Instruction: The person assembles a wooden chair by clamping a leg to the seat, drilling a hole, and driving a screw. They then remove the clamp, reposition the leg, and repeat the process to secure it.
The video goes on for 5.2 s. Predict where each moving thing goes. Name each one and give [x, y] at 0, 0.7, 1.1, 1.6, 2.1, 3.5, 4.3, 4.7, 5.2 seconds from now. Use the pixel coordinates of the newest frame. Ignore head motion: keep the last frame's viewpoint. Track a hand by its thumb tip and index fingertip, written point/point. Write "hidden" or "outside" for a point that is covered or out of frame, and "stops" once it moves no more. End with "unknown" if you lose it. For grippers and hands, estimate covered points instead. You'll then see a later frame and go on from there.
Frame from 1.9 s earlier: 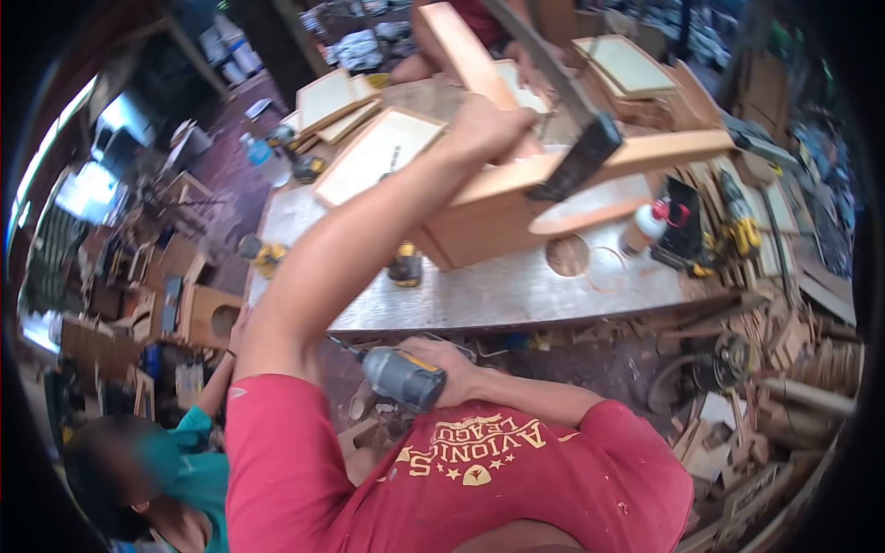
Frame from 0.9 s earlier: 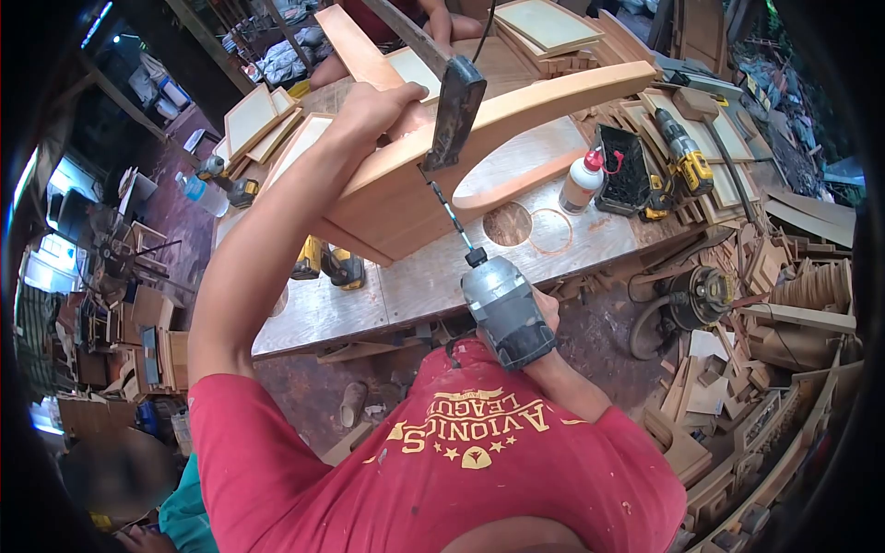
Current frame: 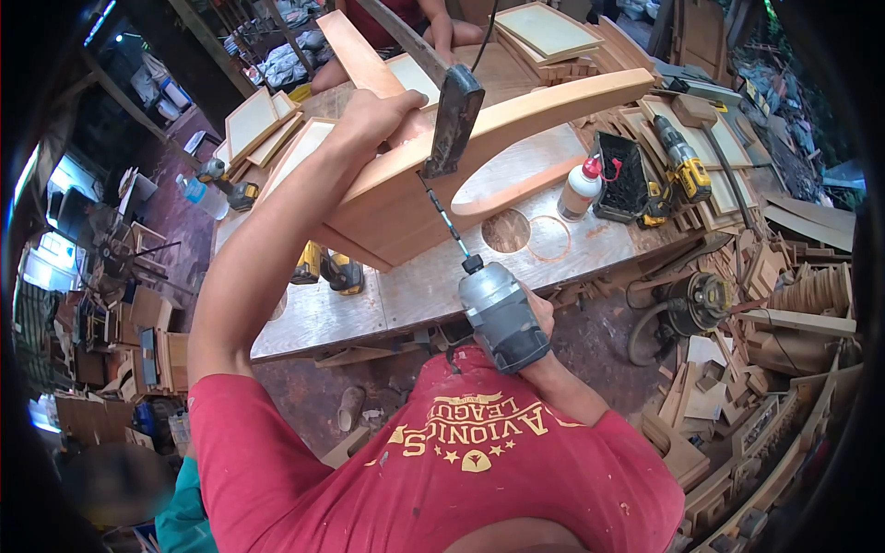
grey cordless impact driver: [502, 317] [501, 319] [496, 313] [495, 313] [497, 317] [476, 289] [473, 283] [471, 288] [437, 351]
long bar clamp with red handle: [427, 58] [430, 62] [428, 61] [431, 64] [438, 67] [440, 68] [437, 69] [439, 69] [451, 49]
left hand: [441, 88]/[428, 98] [439, 89]/[426, 102] [437, 89]/[422, 103] [437, 93]/[423, 107] [436, 97]/[412, 115] [438, 93]/[400, 105] [429, 101]/[392, 121] [426, 103]/[388, 99] [425, 95]/[405, 106]
right hand: [472, 320]/[485, 293] [470, 328]/[478, 310] [468, 323]/[477, 301] [467, 321]/[476, 295] [471, 328]/[480, 317] [457, 303]/[474, 263] [455, 298]/[472, 248] [452, 298]/[468, 248] [448, 367]/[438, 331]

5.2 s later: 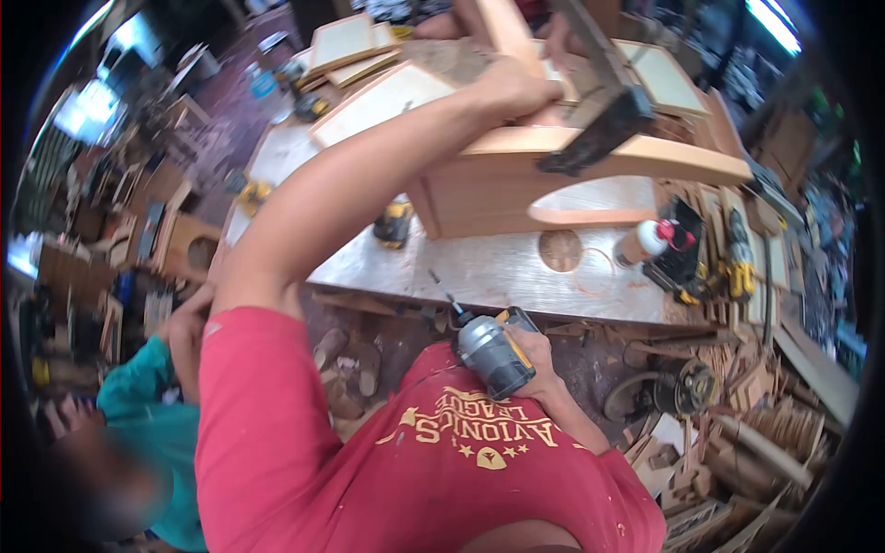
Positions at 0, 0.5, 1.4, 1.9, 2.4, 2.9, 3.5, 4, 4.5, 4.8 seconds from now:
grey cordless impact driver: [494, 355] [312, 237] [328, 243] stops
long bar clamp with red handle: [606, 66] [594, 30] [611, 70] [615, 63] [637, 157] [646, 176] [582, 135] [588, 149] [621, 225] [597, 248]
tapered wooden chair leg: [514, 41] [481, 30] [506, 36] [514, 39] [581, 99] [579, 118] [558, 110] [555, 287] stops
wooden seat with U-shaped cutout: [519, 180] [576, 177] [538, 183] [576, 209] [555, 231] [556, 267] [538, 266] [521, 257] stops
left hand: [564, 96]/[534, 95] [562, 112]/[477, 65] [566, 104]/[489, 65] [580, 145]/[493, 83] [578, 164]/[552, 137] [585, 196]/[561, 178] [578, 248]/[571, 222] [526, 249]/[523, 203] unknown
right hand: [476, 365]/[481, 327] [317, 275]/[309, 255] [511, 310]/[512, 283] [649, 231]/[666, 150] [619, 282]/[651, 215] [604, 357]/[662, 275] [574, 383]/[590, 366] [538, 369]/[543, 349] [525, 370]/[532, 355] [512, 350]/[526, 332]

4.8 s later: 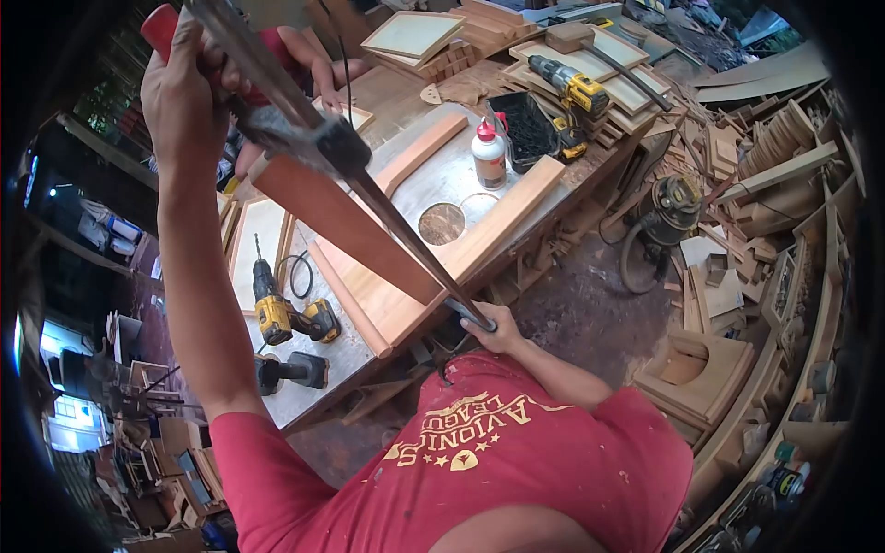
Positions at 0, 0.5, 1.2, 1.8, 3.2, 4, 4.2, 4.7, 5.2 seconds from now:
long bar clamp with red handle: [380, 207] [442, 233] [383, 279] [411, 334] [380, 382] [353, 412] [354, 409] [344, 437] [344, 452]
tapered wooden chair leg: [348, 225] [348, 225] [348, 225] [348, 225] [348, 225] [348, 225] [348, 225] [348, 225] [379, 285]
left hand: [195, 13]/[214, 4] [186, 35]/outside [224, 33]/[225, 28] [188, 60]/outside [184, 63]/[255, 24] [150, 140]/[199, 111] [157, 84]/[220, 58] [343, 248]/[268, 222] [330, 205]/[304, 198]
right hand: [465, 325]/[464, 303] [468, 340]/[463, 315] [472, 338]/[463, 313] [477, 350]/[465, 312] [478, 354]/[470, 320] [469, 366]/[466, 325] stops

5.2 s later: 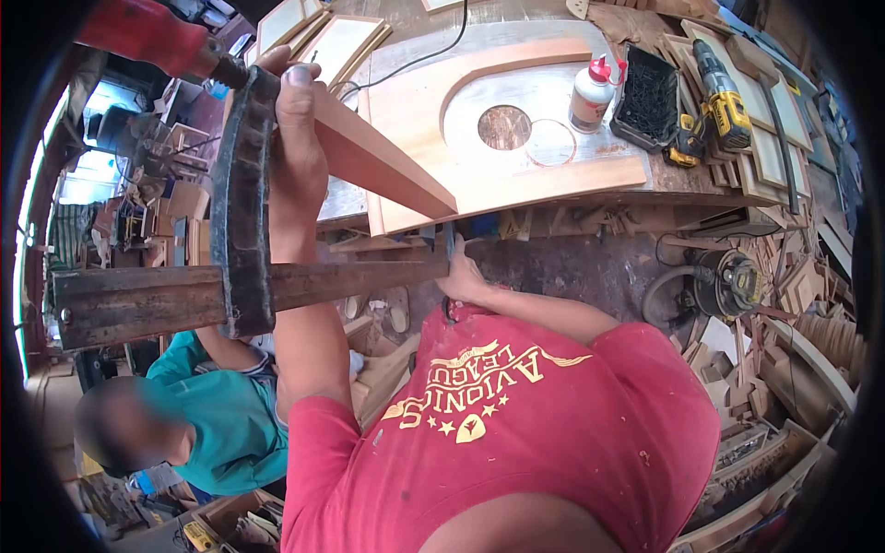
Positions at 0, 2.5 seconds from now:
long bar clamp with red handle: [283, 288] [323, 261]
tapered wooden chair leg: [376, 159] [407, 156]
left hand: [298, 71]/[289, 53] [325, 101]/[316, 82]

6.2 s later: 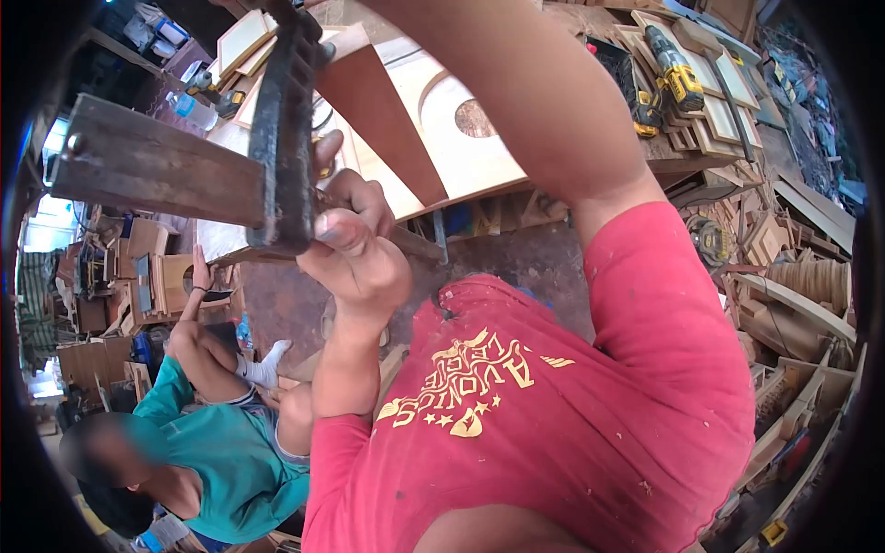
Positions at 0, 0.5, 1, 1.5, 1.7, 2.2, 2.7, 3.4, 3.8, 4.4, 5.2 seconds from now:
tapered wooden chair leg: [383, 118] [383, 118] [383, 118] [383, 118] [376, 115] [371, 118] [364, 120] [360, 121] [357, 122] [355, 123] [363, 121]

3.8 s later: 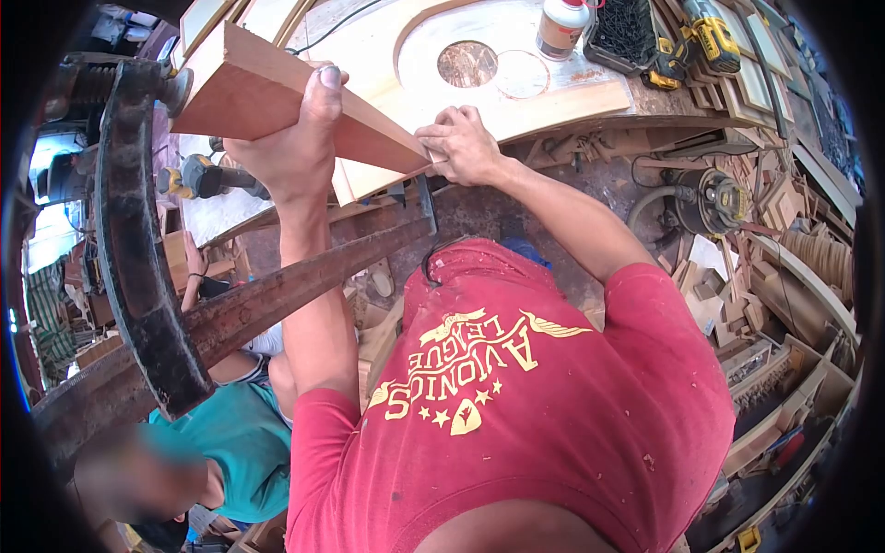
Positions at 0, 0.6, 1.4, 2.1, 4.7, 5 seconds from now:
tapered wooden chair leg: [297, 105] [299, 104] [310, 97] [327, 89] [394, 25] hidden

